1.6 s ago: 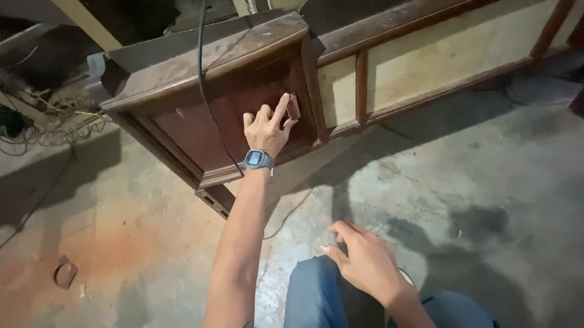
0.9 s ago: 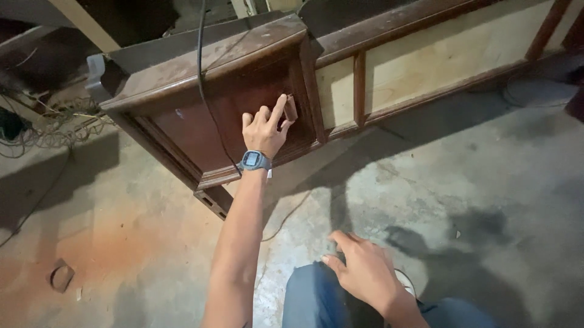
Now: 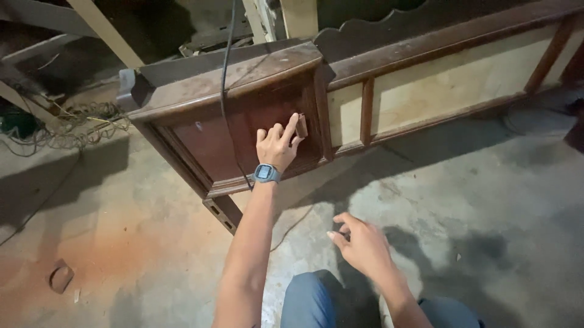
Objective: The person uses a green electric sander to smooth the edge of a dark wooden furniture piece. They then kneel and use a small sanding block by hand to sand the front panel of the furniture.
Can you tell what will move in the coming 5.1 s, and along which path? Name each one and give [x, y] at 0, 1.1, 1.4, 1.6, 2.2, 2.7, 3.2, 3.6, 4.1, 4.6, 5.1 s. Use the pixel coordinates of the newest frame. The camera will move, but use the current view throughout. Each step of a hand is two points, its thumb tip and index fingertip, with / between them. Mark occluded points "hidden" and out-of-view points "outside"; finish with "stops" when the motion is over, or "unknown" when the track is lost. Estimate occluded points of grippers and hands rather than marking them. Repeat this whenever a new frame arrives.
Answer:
small reddish-brown wooden block: [302, 126] [303, 126] [302, 125] [302, 125] [302, 123] [304, 122] [305, 122] [305, 122] [304, 122] [293, 128] [291, 129]
left hand: [295, 134]/[295, 115] [297, 135]/[297, 117] [295, 140]/[288, 119] [288, 153]/[281, 138] [295, 136]/[298, 116] [299, 132]/[297, 114] [296, 131]/[298, 113] [294, 133]/[299, 114] [295, 132]/[298, 113] [291, 136]/[287, 117] [287, 139]/[285, 117]
right hand: [332, 234]/[336, 224] [307, 135]/[310, 131] [305, 133]/[312, 127] [305, 133]/[311, 128] [310, 131]/[310, 122] [312, 129]/[314, 126] [308, 137]/[310, 122] [301, 131]/[309, 121] [303, 133]/[309, 122] [324, 173]/[332, 165] [330, 166]/[335, 161]

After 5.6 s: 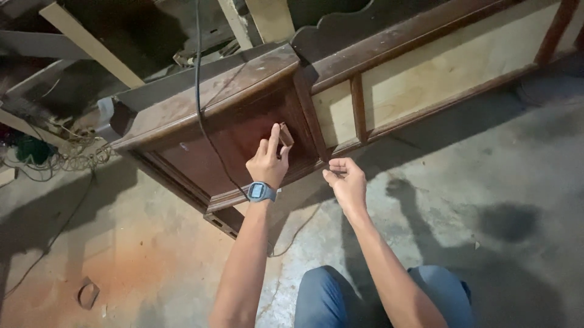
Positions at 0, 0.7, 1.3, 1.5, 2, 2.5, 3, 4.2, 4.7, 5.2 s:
small reddish-brown wooden block: [286, 135] [287, 134] [289, 137] [305, 167] [273, 223] [280, 251] [277, 218] [318, 314] [317, 311] [312, 308]
small reddish-brown wooden block: hidden hidden hidden hidden hidden hidden [299, 217] [287, 136] [285, 134] [292, 155]
left hand: [284, 144]/[279, 125] [285, 144]/[279, 126] [293, 148]/[280, 126] [313, 180]/[299, 151] [260, 205]/[267, 211] [268, 229]/[285, 225] [295, 208]/[285, 200] [329, 303]/[331, 307] [328, 301]/[330, 304] [311, 284]/[317, 290]
right hand: [326, 172]/[332, 165] [325, 175]/[332, 167] [323, 176]/[329, 168] [315, 171]/[314, 161] [314, 175]/[304, 178] [275, 244]/[273, 218] [294, 218]/[289, 206] [280, 142]/[294, 139] [280, 142]/[292, 140] [295, 164]/[285, 146]

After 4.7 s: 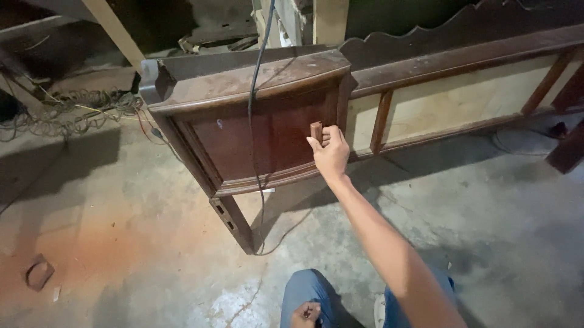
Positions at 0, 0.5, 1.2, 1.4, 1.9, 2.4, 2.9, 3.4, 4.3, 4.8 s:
small reddish-brown wooden block: [308, 313] [304, 310] hidden hidden hidden hidden hidden hidden hidden [298, 173]
small reddish-brown wooden block: [317, 132] [327, 152] [323, 143] [314, 135] [312, 131] [314, 131] [316, 131] [318, 131] [315, 143] [300, 153]
left hand: [320, 305]/[321, 307] [305, 286]/[311, 292] [293, 146]/[293, 138] [300, 142]/[298, 141] [315, 137]/[306, 139] [315, 135]/[305, 139] [317, 135]/[311, 120] [321, 135]/[317, 123] [321, 154]/[307, 131] [287, 153]/[309, 154]
right hand: [310, 139]/[323, 138] [331, 160]/[320, 142] [316, 150]/[330, 141] [308, 142]/[322, 133] [317, 141]/[320, 131] [321, 156]/[326, 141] [315, 180]/[322, 157] [324, 161]/[319, 137] [332, 159]/[325, 147] [326, 161]/[321, 149]

